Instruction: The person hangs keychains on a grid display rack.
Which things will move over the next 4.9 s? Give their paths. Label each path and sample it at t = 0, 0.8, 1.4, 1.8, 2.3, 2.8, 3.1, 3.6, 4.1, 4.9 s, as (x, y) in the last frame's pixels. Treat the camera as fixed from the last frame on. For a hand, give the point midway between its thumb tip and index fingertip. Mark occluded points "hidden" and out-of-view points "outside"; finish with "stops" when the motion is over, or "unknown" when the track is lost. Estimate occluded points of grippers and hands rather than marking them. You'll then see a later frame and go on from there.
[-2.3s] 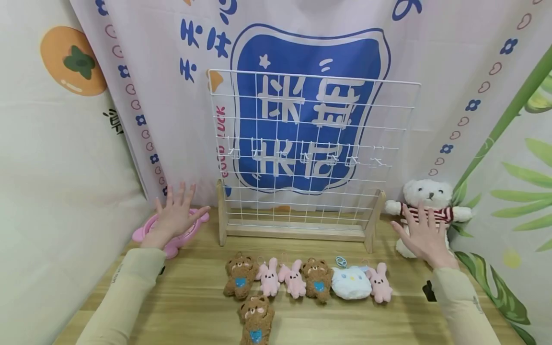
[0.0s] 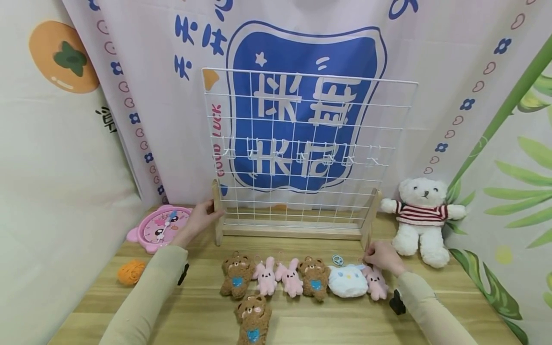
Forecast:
pink bunny keychain: (375, 282) (378, 281) (378, 267) (380, 241) (379, 214) (374, 199) (369, 193) stops
right hand: (359, 260) (371, 248) (380, 236) (385, 217) (384, 189) (381, 164) (375, 158) (371, 160) (375, 171) (340, 247)

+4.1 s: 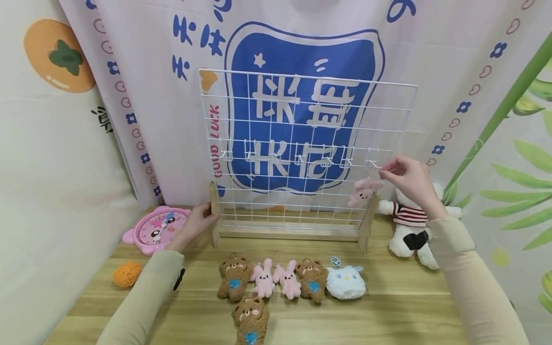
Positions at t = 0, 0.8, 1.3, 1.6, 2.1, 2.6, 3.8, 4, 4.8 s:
white plush keychain: (345, 283) (345, 283) (345, 283) (345, 282) (346, 282) (346, 283) (351, 249) (349, 233) (346, 193)
right hand: (373, 173) (338, 248) (332, 255) (336, 254) (334, 257) (332, 250) (351, 217) (351, 205) (348, 161)

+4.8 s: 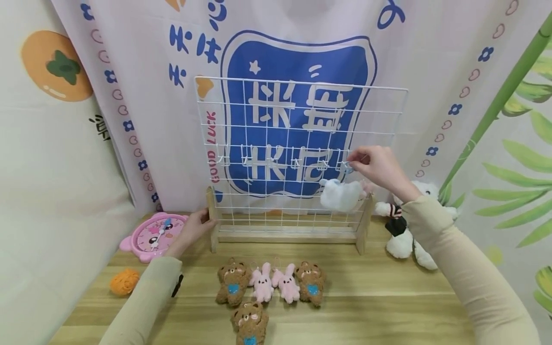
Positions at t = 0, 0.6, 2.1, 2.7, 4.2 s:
brown bear keychain: (310, 283) (310, 283) (310, 283) (311, 282) (319, 267)
right hand: (343, 163) (341, 166) (304, 256) (305, 258) (316, 237)

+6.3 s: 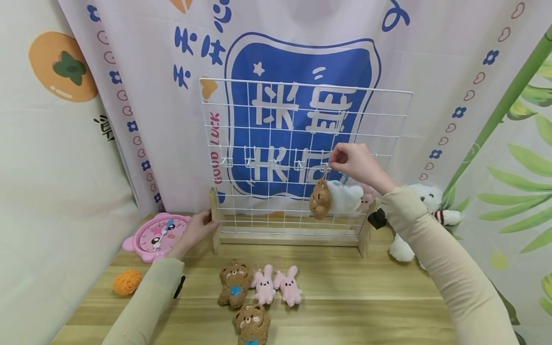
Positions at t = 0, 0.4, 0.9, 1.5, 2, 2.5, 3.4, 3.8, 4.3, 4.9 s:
pink bunny keychain: (290, 287) (290, 287) (290, 287) (290, 287) (289, 286) (289, 287) (295, 275) (295, 249) (296, 208) (301, 197)
right hand: (324, 164) (330, 170) (300, 238) (275, 261) (276, 262) (280, 251) (293, 242) (292, 217) (292, 176) (295, 163)

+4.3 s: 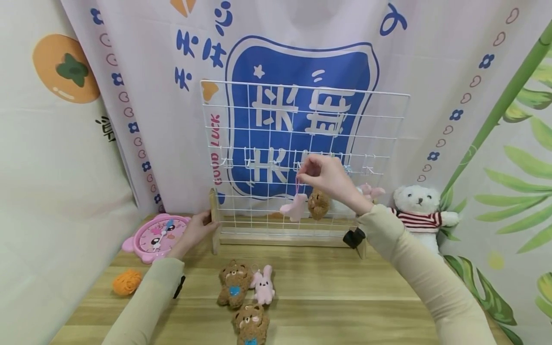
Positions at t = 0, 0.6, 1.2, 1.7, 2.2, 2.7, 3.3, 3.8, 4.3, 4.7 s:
pink bunny keychain: (295, 208) (300, 197) stops
pink bunny keychain: (263, 286) (263, 286) (263, 286) (263, 286) (263, 286) (263, 286) (263, 287) (264, 286) (264, 285) (273, 255)
right hand: (292, 177) (295, 164) (295, 164) (295, 174) (264, 243) (252, 261) (253, 263) (254, 254) (263, 249) (265, 236)

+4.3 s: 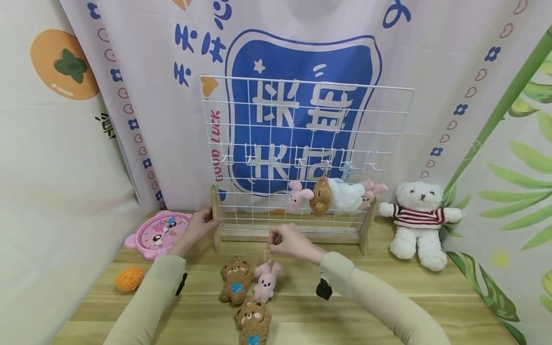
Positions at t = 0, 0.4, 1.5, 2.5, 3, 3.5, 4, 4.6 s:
pink bunny keychain: (266, 282) (274, 252) (276, 186) stops
right hand: (264, 246) (266, 234) (270, 156) (273, 160) (257, 209) (235, 253) (229, 257) (234, 255)

